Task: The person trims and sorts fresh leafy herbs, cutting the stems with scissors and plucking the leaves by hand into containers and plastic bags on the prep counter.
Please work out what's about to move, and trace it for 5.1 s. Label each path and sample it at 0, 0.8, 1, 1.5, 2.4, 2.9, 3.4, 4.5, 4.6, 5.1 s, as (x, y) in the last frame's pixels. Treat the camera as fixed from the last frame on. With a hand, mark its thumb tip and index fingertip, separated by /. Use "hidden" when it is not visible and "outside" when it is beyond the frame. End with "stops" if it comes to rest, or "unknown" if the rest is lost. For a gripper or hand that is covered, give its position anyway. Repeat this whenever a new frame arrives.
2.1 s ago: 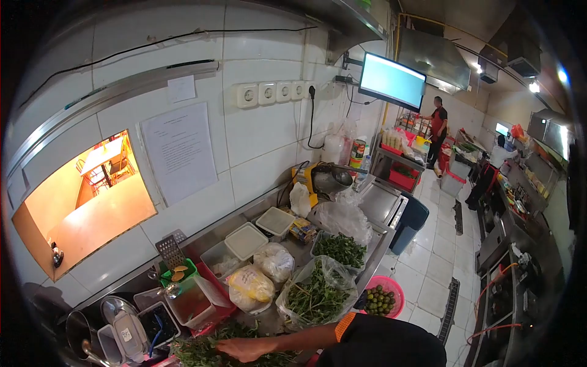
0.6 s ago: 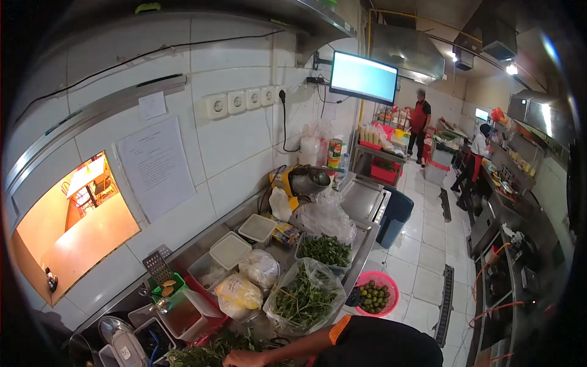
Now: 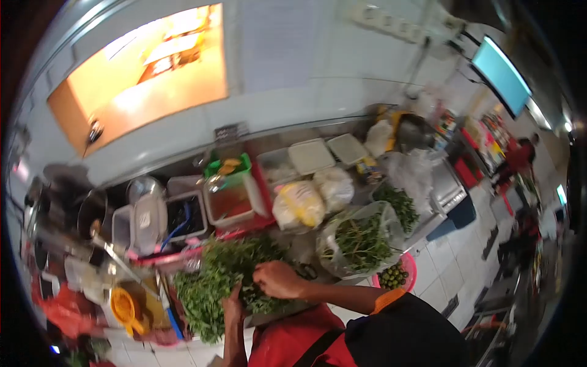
bunch of leafy green herbs: (204, 292) (204, 292) (204, 292) (204, 292) (204, 292) (204, 292) (204, 292) (196, 295) (192, 289) (189, 289)
left hand: (237, 282)/(240, 278) (244, 289)/(245, 278) (242, 282)/(243, 274) (246, 281)/(241, 272) (243, 278)/(239, 272) (223, 291)/(213, 282) (250, 319)/(254, 319) (202, 291)/(215, 286) (201, 290)/(209, 286) (206, 303)/(214, 295)
right hand: (263, 284)/(261, 282) (261, 289)/(260, 286) (264, 290)/(266, 287) (269, 285)/(268, 282) (393, 224)/(394, 210) (262, 278)/(265, 259) (231, 290)/(222, 278) (226, 300)/(214, 293) (225, 302)/(215, 290) (222, 296)/(216, 283)

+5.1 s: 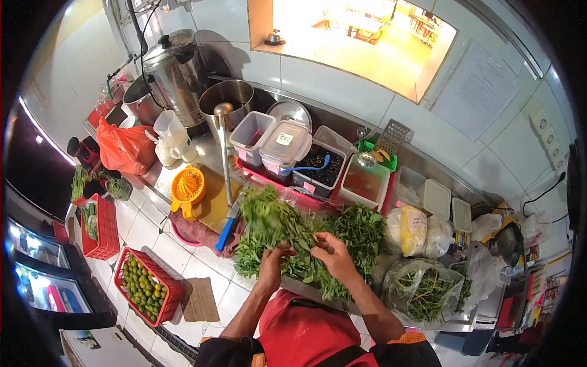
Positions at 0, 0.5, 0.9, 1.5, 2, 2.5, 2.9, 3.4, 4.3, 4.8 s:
bunch of leafy green herbs: (273, 220) (291, 203) (296, 208) (298, 218) (303, 222) (312, 227) (290, 208) (303, 209) (301, 212) (316, 215)
left hand: (284, 244)/(292, 243) (297, 231)/(303, 227) (298, 239)/(297, 234) (305, 256)/(303, 254) (307, 262)/(306, 260) (309, 268)/(308, 267) (296, 243)/(297, 238) (304, 248)/(308, 241) (304, 249)/(309, 243) (312, 259)/(316, 247)
right hand: (311, 250)/(312, 236) (318, 241)/(318, 237) (313, 240)/(316, 235) (313, 242)/(311, 239) (318, 240)/(312, 236) (318, 236)/(315, 231) (322, 241)/(318, 230) (319, 238)/(323, 238) (322, 244)/(323, 243) (332, 255)/(337, 250)

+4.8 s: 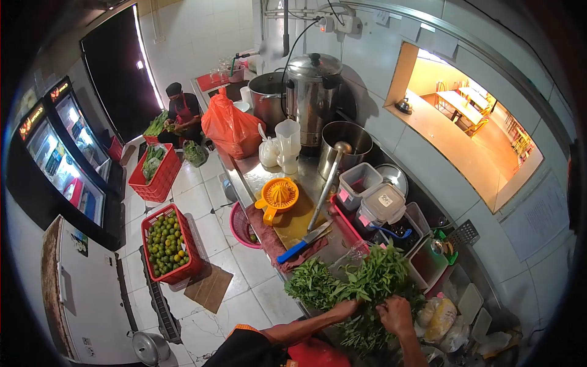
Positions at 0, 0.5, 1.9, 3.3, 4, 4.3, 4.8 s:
bunch of leafy green herbs: (378, 273) (368, 273) (370, 273) (377, 306) (382, 310) (382, 310) hidden
bunch of leafy green herbs: (313, 284) (313, 284) (313, 284) (313, 284) (313, 284) (337, 275) (343, 264)
left hand: (355, 308)/(362, 300) (363, 297)/(366, 300) (358, 297)/(366, 297) (361, 274)/(368, 275) (348, 285)/(339, 273) (337, 297)/(337, 295) (351, 299)/(348, 299)
right hand: (377, 311)/(383, 309) (383, 303)/(383, 300) (383, 306)/(385, 302) (432, 359)/(435, 356) (373, 334)/(373, 326) (345, 309)/(349, 299) (365, 303)/(365, 290)

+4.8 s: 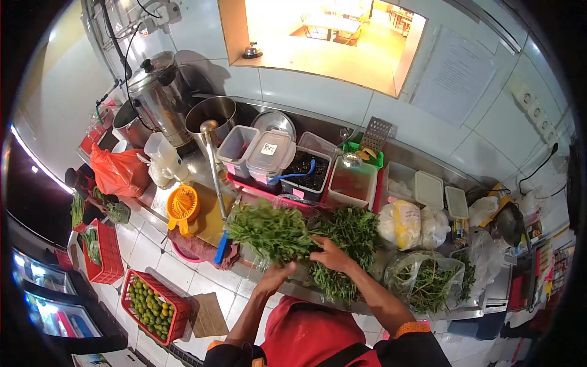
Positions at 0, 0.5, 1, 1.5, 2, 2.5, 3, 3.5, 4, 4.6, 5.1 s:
bunch of leafy green herbs: (269, 231) (274, 218) (274, 218) (279, 222) (272, 224) (273, 228) (273, 231) (278, 229) (275, 231) stops
left hand: (293, 260)/(295, 259) (284, 238)/(290, 243) (288, 234)/(301, 229) (290, 238)/(303, 236) (300, 240)/(303, 238) (307, 247)/(307, 246) (306, 249)/(304, 248) (309, 246)/(308, 243) (307, 247)/(306, 245) (305, 247)/(304, 245) (299, 246)/(297, 243)
right hand: (308, 256)/(301, 244) (303, 260)/(309, 235) (316, 253)/(313, 249) (310, 256)/(311, 250) (313, 253)/(316, 249) (314, 252)/(317, 251) (316, 256)/(317, 251) (317, 252)/(321, 249) (319, 251)/(320, 247) (318, 254)/(317, 247) (310, 258)/(309, 254)

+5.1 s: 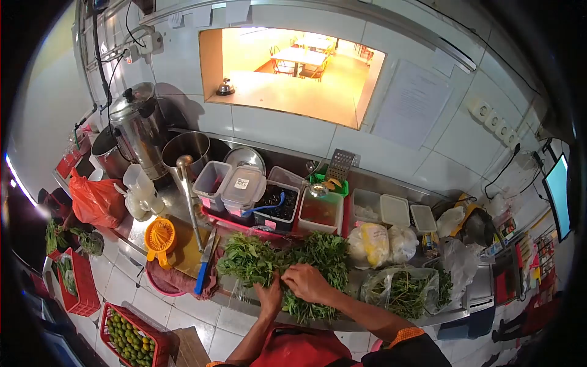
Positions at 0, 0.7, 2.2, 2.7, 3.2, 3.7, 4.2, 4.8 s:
bunch of leafy green herbs: (249, 260) (251, 259) (259, 262) (260, 261) (251, 261) (241, 266) (251, 273) (256, 266)
thin herb stem: hidden hidden hidden hidden (424, 292) (407, 278) hidden hidden
left hand: (276, 271)/(274, 269) (280, 271)/(274, 267) (280, 270)/(286, 266) (263, 263)/(272, 261) (259, 280)/(263, 276) (251, 286)/(251, 284) (258, 297)/(255, 291) (275, 294)/(262, 279)
right hand: (287, 281)/(286, 278) (290, 280)/(292, 277) (304, 281)/(303, 275) (305, 298)/(306, 293) (435, 296)/(432, 293) (412, 278)/(410, 274) (331, 309)/(331, 301) (336, 284)/(348, 271)

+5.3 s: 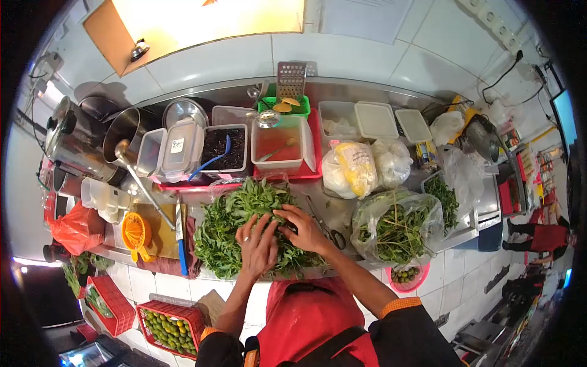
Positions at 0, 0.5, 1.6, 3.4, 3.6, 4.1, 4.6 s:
bunch of leafy green herbs: (271, 211) (280, 215) (284, 214) hidden hidden hidden hidden
left hand: (276, 236)/(273, 221) (285, 228)/(276, 216) (277, 219)/(280, 208) unknown
right hand: (285, 228)/(280, 210) (328, 246)/(333, 233) (343, 240)/(352, 222) unknown

